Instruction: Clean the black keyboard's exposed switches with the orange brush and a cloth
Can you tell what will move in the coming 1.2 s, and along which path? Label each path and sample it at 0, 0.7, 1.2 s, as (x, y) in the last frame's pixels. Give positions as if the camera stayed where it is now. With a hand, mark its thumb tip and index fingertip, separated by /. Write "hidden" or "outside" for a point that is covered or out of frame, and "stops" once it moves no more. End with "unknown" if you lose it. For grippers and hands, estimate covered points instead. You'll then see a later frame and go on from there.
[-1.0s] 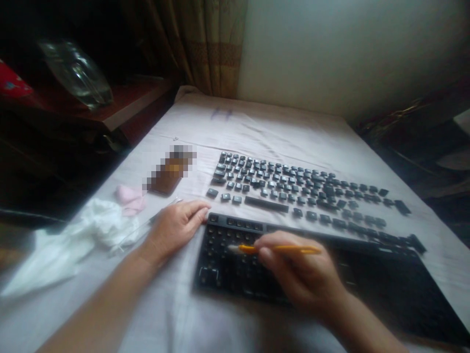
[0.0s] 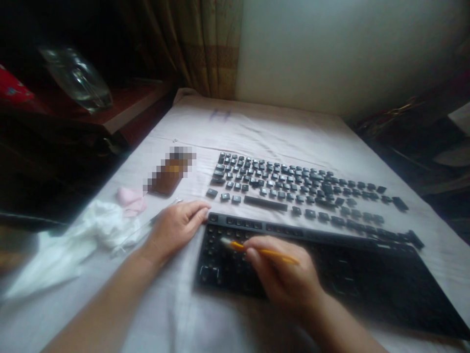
small orange brush: (260, 251) (241, 245) (243, 255)
right hand: (253, 252)/(246, 257) (235, 244)/(229, 250) (237, 253)/(231, 263)

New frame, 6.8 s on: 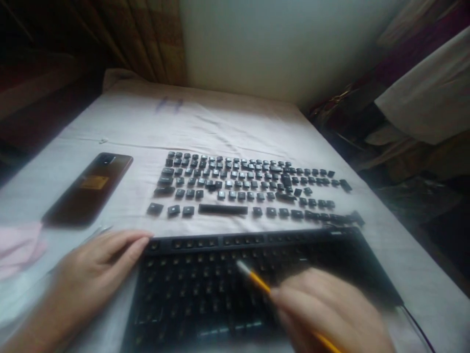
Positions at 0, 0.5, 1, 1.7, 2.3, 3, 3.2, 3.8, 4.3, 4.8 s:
small orange brush: hidden (330, 283) (361, 297) (356, 309) (121, 266) (102, 253) stops
small pink cloth: (18, 248) (18, 248) (18, 248) (18, 248) (18, 248) (20, 254) (19, 255) (142, 290) (213, 312) (201, 313)

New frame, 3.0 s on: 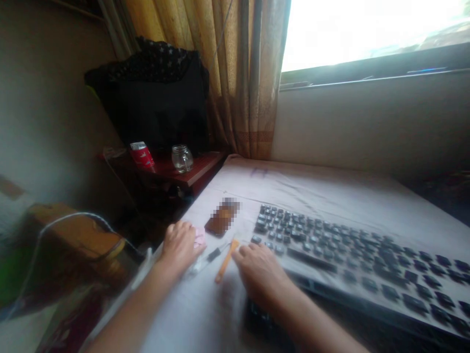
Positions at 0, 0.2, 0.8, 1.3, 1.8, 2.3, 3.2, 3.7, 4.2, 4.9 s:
small pink cloth: (195, 238) (195, 238) (268, 278) (318, 319) (309, 315) (315, 331) (276, 280) (261, 279) (275, 283) (290, 285)
left hand: (201, 241)/(198, 236) (199, 234)/(197, 238) (260, 258)/(262, 264) (312, 321)/(315, 298) (308, 298)/(295, 297) (316, 327)/(309, 339) (246, 264)/(260, 256) (250, 272)/(262, 260) stops
right hand: (243, 262)/(236, 265) (265, 279)/(259, 289) (311, 306)/(300, 272) (320, 303)/(327, 312) (330, 321)/(314, 307) (330, 337)/(318, 339) (286, 285)/(278, 285) (273, 282)/(268, 287) (280, 285)/(275, 291) (298, 283)/(291, 293)

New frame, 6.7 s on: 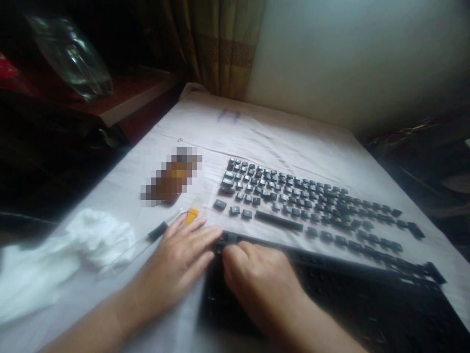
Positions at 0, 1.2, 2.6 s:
small pink cloth: hidden (221, 255) (293, 274)
left hand: (206, 254)/(222, 233) (208, 255)/(222, 233) (211, 262)/(223, 234)
right hand: (238, 255)/(232, 271) (233, 261)/(232, 275) (306, 272)/(301, 286)

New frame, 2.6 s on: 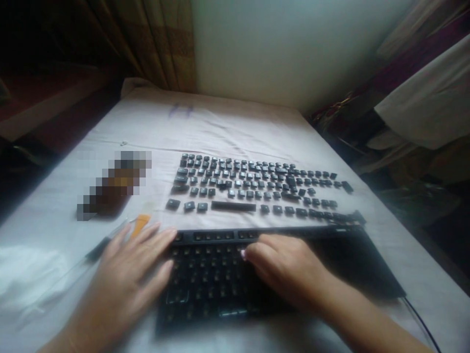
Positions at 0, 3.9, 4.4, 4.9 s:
small pink cloth: (245, 254) (293, 269) (293, 266) (270, 269)
right hand: (254, 249)/(253, 263) (297, 274)/(286, 270) (300, 267)/(296, 271) (282, 273)/(278, 279)

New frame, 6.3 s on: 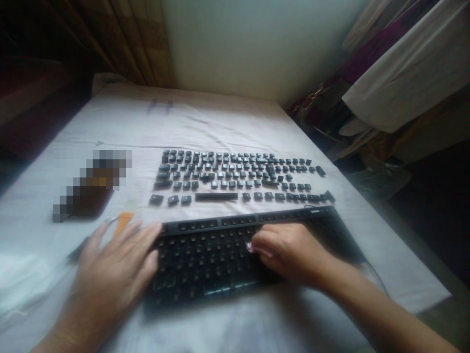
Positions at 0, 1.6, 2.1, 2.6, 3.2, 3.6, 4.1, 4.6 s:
small pink cloth: (253, 248) (253, 263) (287, 256) (296, 257) (284, 286) (235, 274) (239, 275) (275, 271)
right hand: (262, 246)/(255, 252) (259, 263)/(254, 268) (294, 256)/(287, 261) (301, 258)/(289, 255) (287, 283)/(278, 286) (243, 275)/(237, 279) (253, 276)/(248, 287) (279, 269)/(268, 278)

